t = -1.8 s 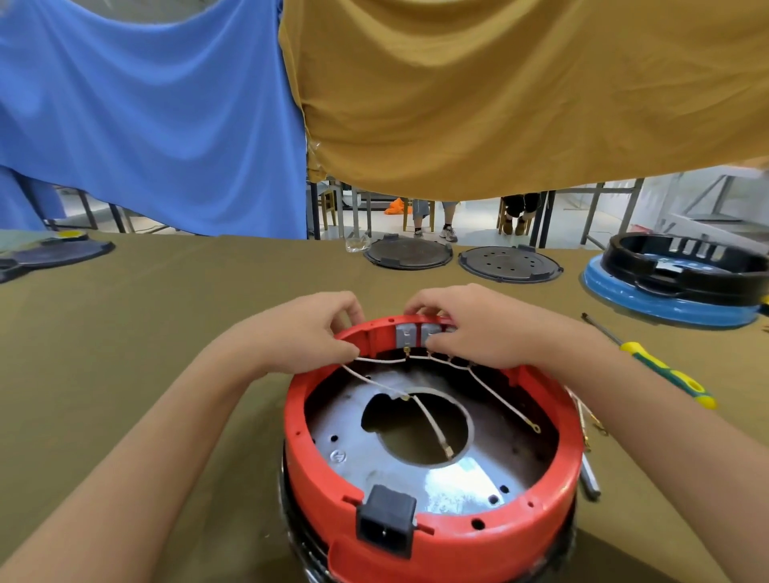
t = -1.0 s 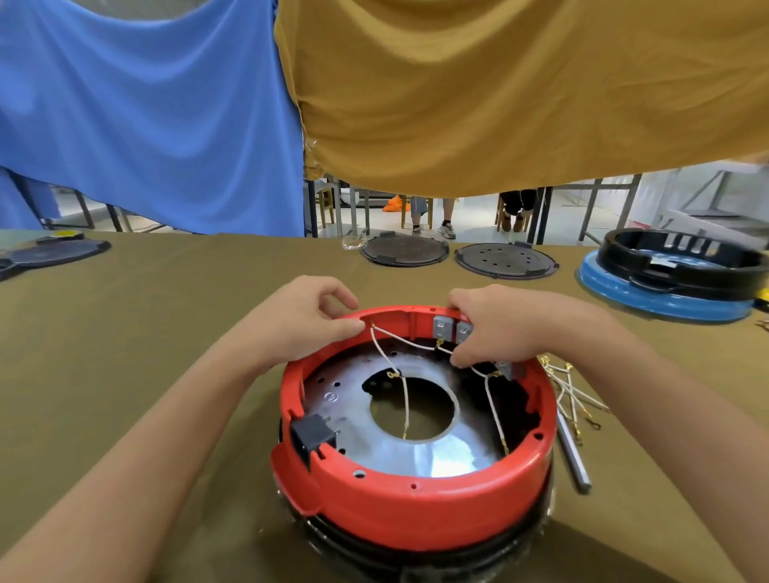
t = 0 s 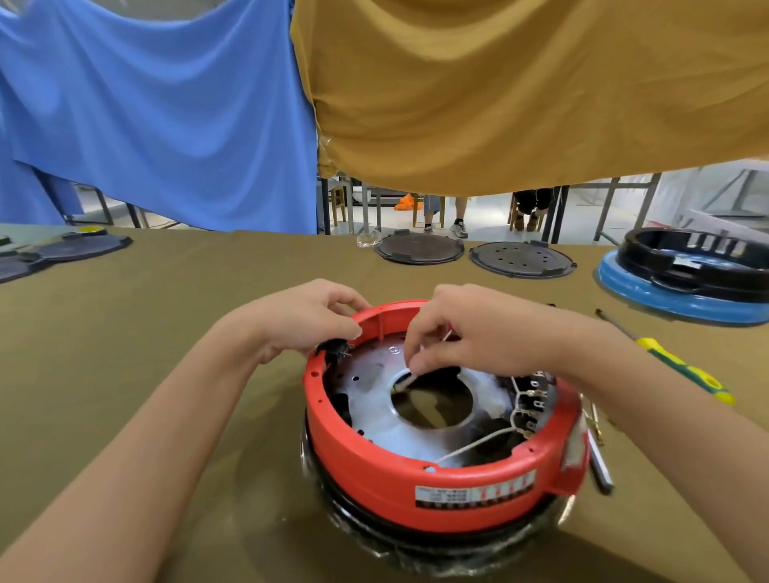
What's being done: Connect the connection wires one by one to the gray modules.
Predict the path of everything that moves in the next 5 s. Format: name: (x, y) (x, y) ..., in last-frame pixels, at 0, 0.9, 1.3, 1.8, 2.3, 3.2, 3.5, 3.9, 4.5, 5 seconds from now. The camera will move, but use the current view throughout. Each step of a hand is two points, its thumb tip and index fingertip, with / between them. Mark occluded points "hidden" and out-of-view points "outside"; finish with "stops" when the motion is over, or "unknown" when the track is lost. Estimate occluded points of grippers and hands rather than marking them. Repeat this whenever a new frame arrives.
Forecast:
red round appliance housing: (442, 416) (455, 432) (485, 443) stops
branched white wire harness: (514, 387) (490, 358) (533, 382) (550, 381) (554, 401) (550, 411) (550, 411) (553, 424) (550, 426) (547, 411)
left hand: (356, 331)/(377, 322) (374, 332)/(388, 318) (400, 328)/(417, 321) (404, 326)/(422, 327) (404, 326)/(424, 328) (406, 326)/(424, 328) (406, 328)/(422, 331) (405, 327)/(422, 332) (405, 327)/(419, 334) (402, 325)/(414, 333)
right hand: (408, 364)/(411, 370) (414, 295)/(414, 298) (438, 332)/(419, 327) (426, 334)/(420, 342) (427, 344)/(426, 360) (413, 341)/(421, 359) (411, 341)/(419, 360) (400, 339)/(416, 357) (415, 341)/(427, 356) (418, 348)/(426, 355)

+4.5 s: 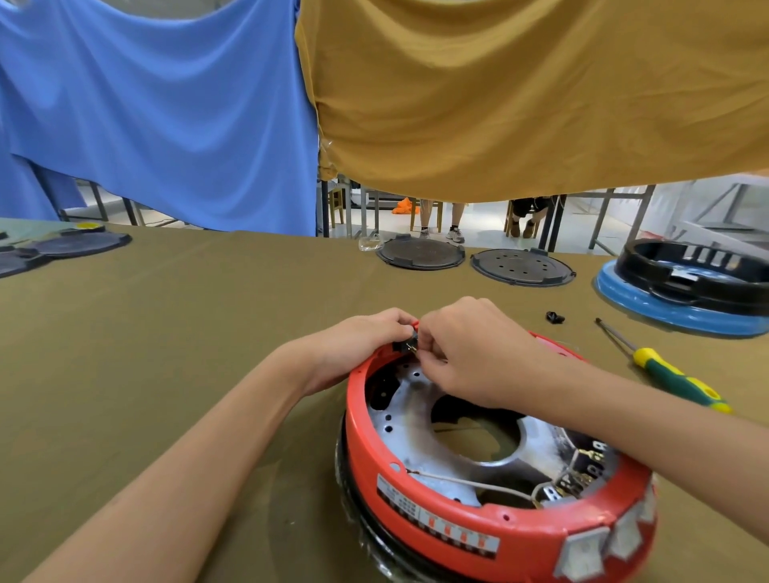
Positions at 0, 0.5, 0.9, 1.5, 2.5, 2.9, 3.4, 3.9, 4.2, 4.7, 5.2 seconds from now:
red round appliance housing: (496, 452) (493, 449) (494, 449) (466, 431) (407, 383) (410, 383) (410, 385) (435, 391) (454, 401) (460, 402) (460, 402)
branched white wire harness: (567, 435) (566, 421) (563, 423) (510, 309) stops
white wire with brass terminals: hidden hidden hidden hidden (573, 382) (571, 372) (569, 362) (546, 295) (464, 298) (435, 303) (436, 296)
left hand: (411, 333)/(425, 339) (408, 331)/(420, 338) (409, 331)/(418, 341) (396, 321)/(409, 329) (339, 310)/(342, 324) (341, 311)/(354, 324) (342, 316)/(359, 320) (367, 319)/(385, 316) (387, 304)/(398, 294) (419, 298)/(429, 295) (424, 302)/(432, 291)
right hand: (423, 347)/(434, 362) (425, 354)/(433, 361) (423, 347)/(435, 365) (520, 321)/(508, 292) (549, 351)/(551, 351) (548, 353)/(548, 352) (551, 342)/(543, 352) (546, 305)/(544, 299) (472, 295)/(460, 299) (440, 306)/(426, 311) (442, 302)/(434, 314)

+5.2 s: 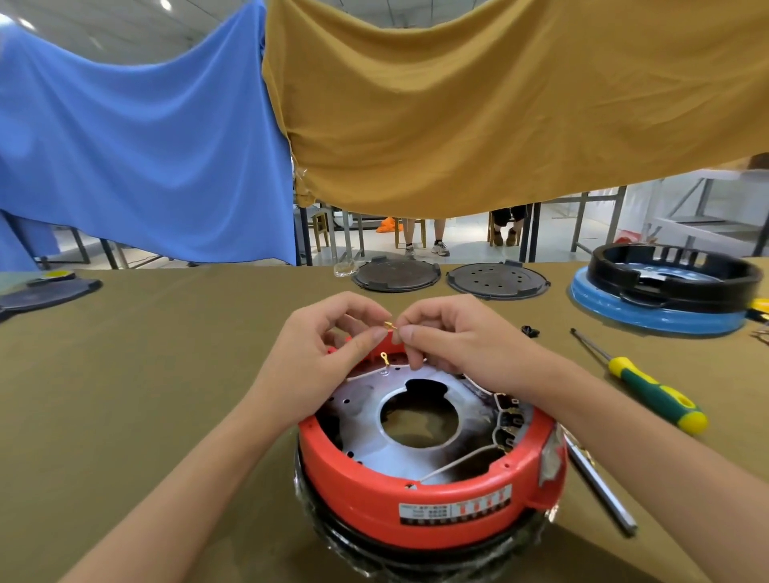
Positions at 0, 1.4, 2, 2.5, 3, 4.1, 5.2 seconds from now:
red round appliance housing: (428, 438) (432, 434) (432, 438) (432, 438) (451, 460) (454, 471) (454, 471)
white wire with brass terminals: (394, 327) (391, 354) (416, 362) (377, 343) (365, 399) (351, 407) (351, 407)
left hand: (382, 334)/(388, 322) (337, 352)/(359, 336) (369, 328)/(376, 323) (342, 327)/(357, 314) (345, 364)/(377, 365) (352, 358)/(361, 378) (352, 357)/(365, 377)
right hand: (402, 332)/(394, 345) (397, 353)/(395, 355) (385, 340)/(381, 351) (377, 343)/(380, 349) (373, 390)/(376, 405) (351, 401)/(355, 415) (354, 400)/(360, 416)

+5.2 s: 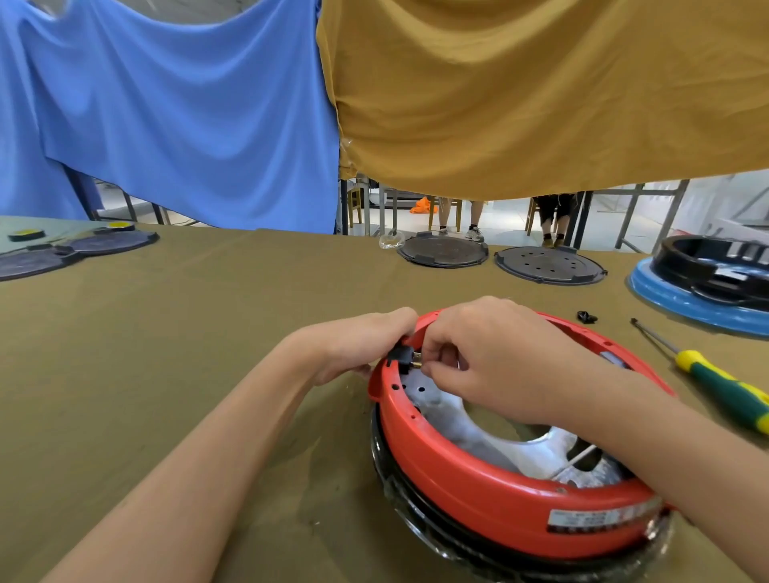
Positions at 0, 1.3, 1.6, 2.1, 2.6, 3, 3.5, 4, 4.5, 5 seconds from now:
red round appliance housing: (524, 435) (525, 432) (527, 431) (521, 431) (516, 428) (463, 415) (444, 437) (471, 407) (539, 465) (542, 466)
white wire with brass terminals: (419, 364) (418, 364) (419, 364) (432, 350) (542, 346) (521, 315) (523, 331) (511, 358) (505, 386) (505, 422)
left hand: (415, 319)/(426, 341) (419, 318)/(425, 344) (425, 322)/(419, 346) (421, 331)/(422, 350) (422, 323)/(445, 316) (384, 325)/(392, 283) (389, 313)/(396, 305) (402, 303)/(381, 302) (429, 352)/(434, 341) (431, 357)/(434, 347)
right hand: (423, 357)/(427, 374) (421, 368)/(428, 373) (426, 360)/(434, 372) (435, 344)/(442, 356) (482, 317)/(493, 327) (485, 276)/(491, 286) (482, 288)/(486, 305) (481, 322)/(489, 338) (487, 350)/(502, 374) (482, 367)/(485, 382)

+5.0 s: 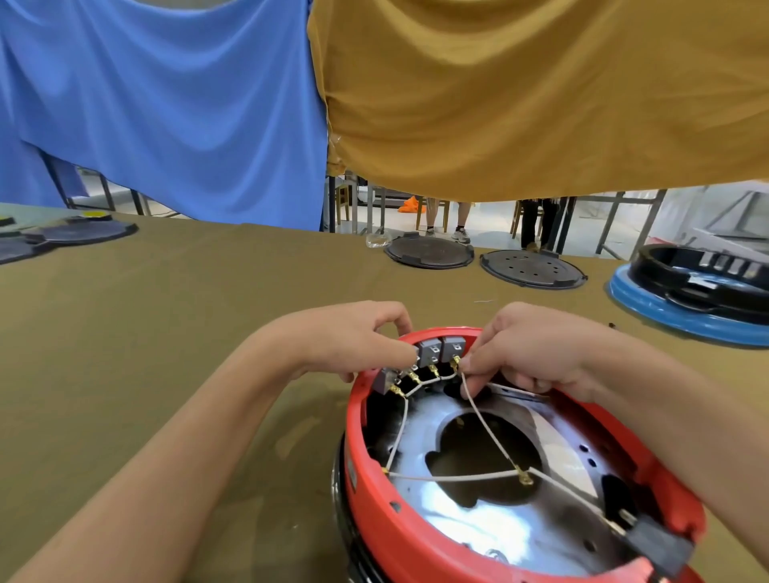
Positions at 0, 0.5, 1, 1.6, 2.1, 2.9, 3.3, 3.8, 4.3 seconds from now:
red round appliance housing: (519, 469) (518, 467) (491, 457) (434, 429) (469, 411) (472, 412) (475, 413) (465, 417) (419, 432)
white wire with brass terminals: (485, 424) (474, 422) (497, 366) (506, 367) (410, 400) (404, 404) (394, 405) (435, 388) (435, 388)
left hand: (414, 359)/(418, 349) (411, 357)/(413, 353) (403, 341)/(428, 331) (374, 311)/(392, 289) (395, 311)/(398, 300) (387, 320)/(407, 308) (389, 319)/(409, 306) (375, 335)/(394, 323) (374, 324)/(405, 320)
right hand: (464, 370)/(467, 384) (460, 371)/(459, 384) (465, 329)/(470, 352) (440, 338)/(439, 342) (409, 388)/(411, 398) (405, 397)/(405, 405) (397, 397)/(394, 402) (455, 305)/(448, 314) (520, 322)/(514, 335)

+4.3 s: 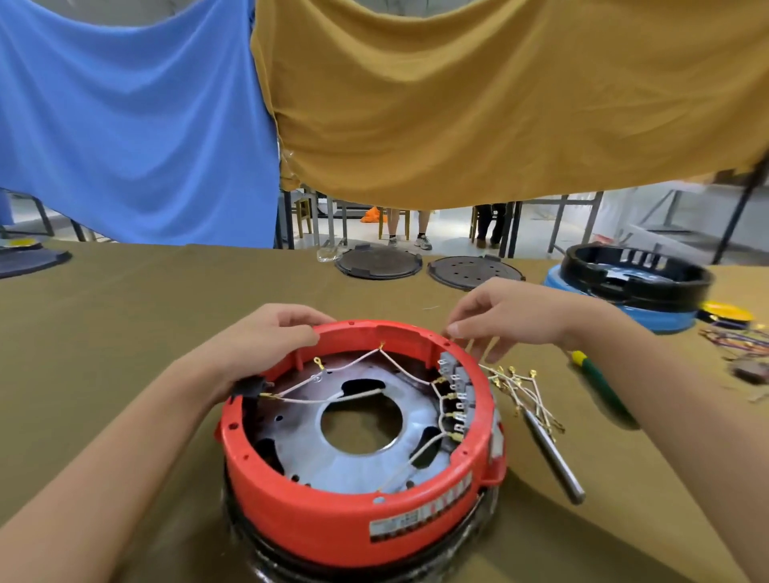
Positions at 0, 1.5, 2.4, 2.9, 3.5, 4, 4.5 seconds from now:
red round appliance housing: (359, 442) (345, 439) (362, 442) (364, 443) (365, 443) (393, 454) (393, 454)
white wire with brass terminals: (519, 387) (523, 373) (531, 366) (499, 340) (525, 399) (422, 334) (374, 323)
left hand: (312, 340)/(341, 334) (303, 338)/(328, 326) (313, 338)/(338, 328) (316, 337)/(340, 327) (318, 338)/(341, 328) (346, 329)/(361, 317) (370, 322)/(375, 314)
right hand: (448, 328)/(445, 340) (499, 351)/(500, 352) (523, 346)/(528, 352) (485, 330)/(479, 329) (506, 384)/(510, 384) (399, 315)/(394, 318) (379, 323)/(370, 332)

